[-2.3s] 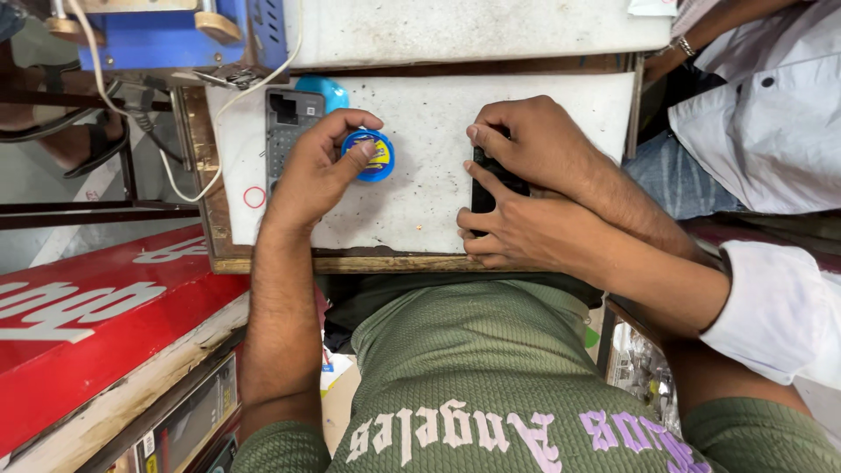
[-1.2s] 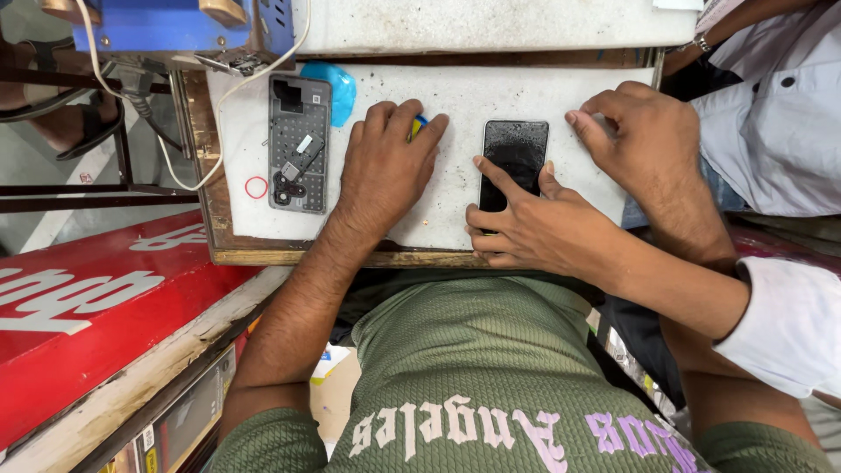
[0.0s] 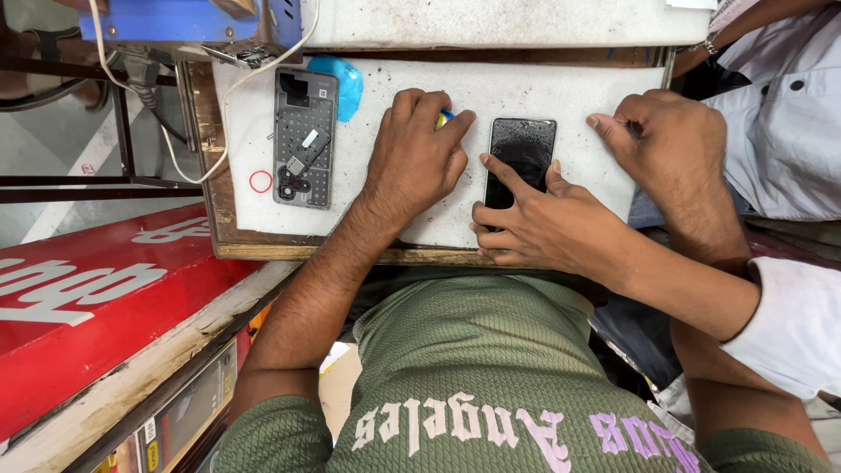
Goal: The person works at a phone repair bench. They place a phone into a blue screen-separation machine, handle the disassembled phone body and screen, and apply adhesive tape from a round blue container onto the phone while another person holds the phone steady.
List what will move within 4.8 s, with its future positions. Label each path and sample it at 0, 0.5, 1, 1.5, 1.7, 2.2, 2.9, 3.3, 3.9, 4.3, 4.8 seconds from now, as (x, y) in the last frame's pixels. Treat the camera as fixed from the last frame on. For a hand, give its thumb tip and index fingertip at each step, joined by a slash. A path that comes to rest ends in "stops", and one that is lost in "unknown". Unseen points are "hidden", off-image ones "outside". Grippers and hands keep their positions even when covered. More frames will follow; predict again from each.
round blue container with yellow label: (443, 121) (444, 130) (437, 141) (428, 152) (407, 153) (404, 166) (385, 170) (334, 190) (301, 176) (314, 285) (369, 234)
left hand: (456, 148)/(465, 116) (455, 157)/(466, 124) (452, 150)/(463, 113) (431, 144)/(438, 112) (409, 139)/(418, 124) (415, 148)/(418, 139) (390, 147)/(396, 138) (337, 164)/(344, 156) (312, 162)/(309, 159) (313, 268)/(320, 268) (374, 208)/(379, 196)
right hand: (547, 170)/(507, 178) (554, 168)/(506, 175) (556, 167)/(504, 178) (544, 167)/(485, 176) (551, 162)/(501, 171) (555, 161)/(492, 170) (556, 156)/(498, 175) (560, 159)/(501, 172) (550, 159)/(510, 181) (558, 163)/(519, 170) (553, 139)/(507, 153)

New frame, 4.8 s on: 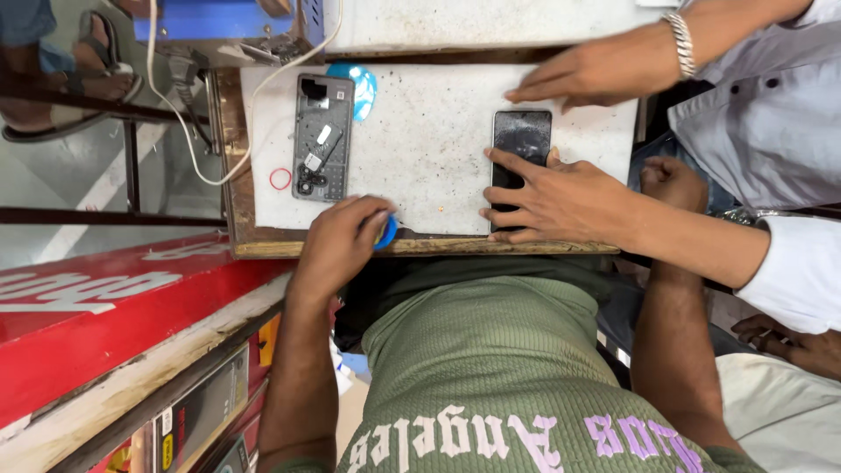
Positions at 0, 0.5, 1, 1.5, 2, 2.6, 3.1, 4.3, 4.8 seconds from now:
round blue container with yellow label: (381, 230) hidden hidden hidden (389, 202) stops
black-screen smartphone: (520, 168) (520, 168) (520, 168) (513, 181) (510, 181) (416, 112) hidden outside outside
left hand: (381, 216)/(385, 206) (455, 156)/(460, 123) (491, 130)/(507, 102) (490, 121)/(501, 104) (493, 149)/(498, 114) (421, 134)/(436, 102) outside (401, 215)/(388, 179) (244, 136)/(211, 111)
right hand: (545, 148)/(504, 164) (675, 189)/(698, 169) (672, 223)/(669, 216) (511, 254)/(539, 200) (525, 226)/(544, 174) (492, 197)/(487, 177) (521, 191)/(517, 180) (550, 182)/(544, 171) (657, 130)/(654, 109)

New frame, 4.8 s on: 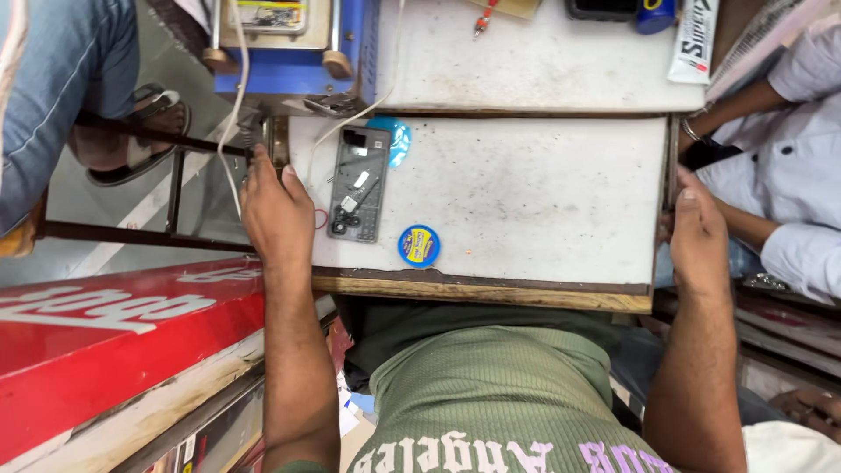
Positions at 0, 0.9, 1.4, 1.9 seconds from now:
black-screen smartphone: (268, 7) (268, 7) outside outside
left hand: (285, 172)/(259, 148) (265, 174)/(253, 174) outside outside
right hand: (684, 189)/(681, 167) (666, 201)/(657, 182) (582, 218)/(583, 188) (550, 221)/(545, 207)

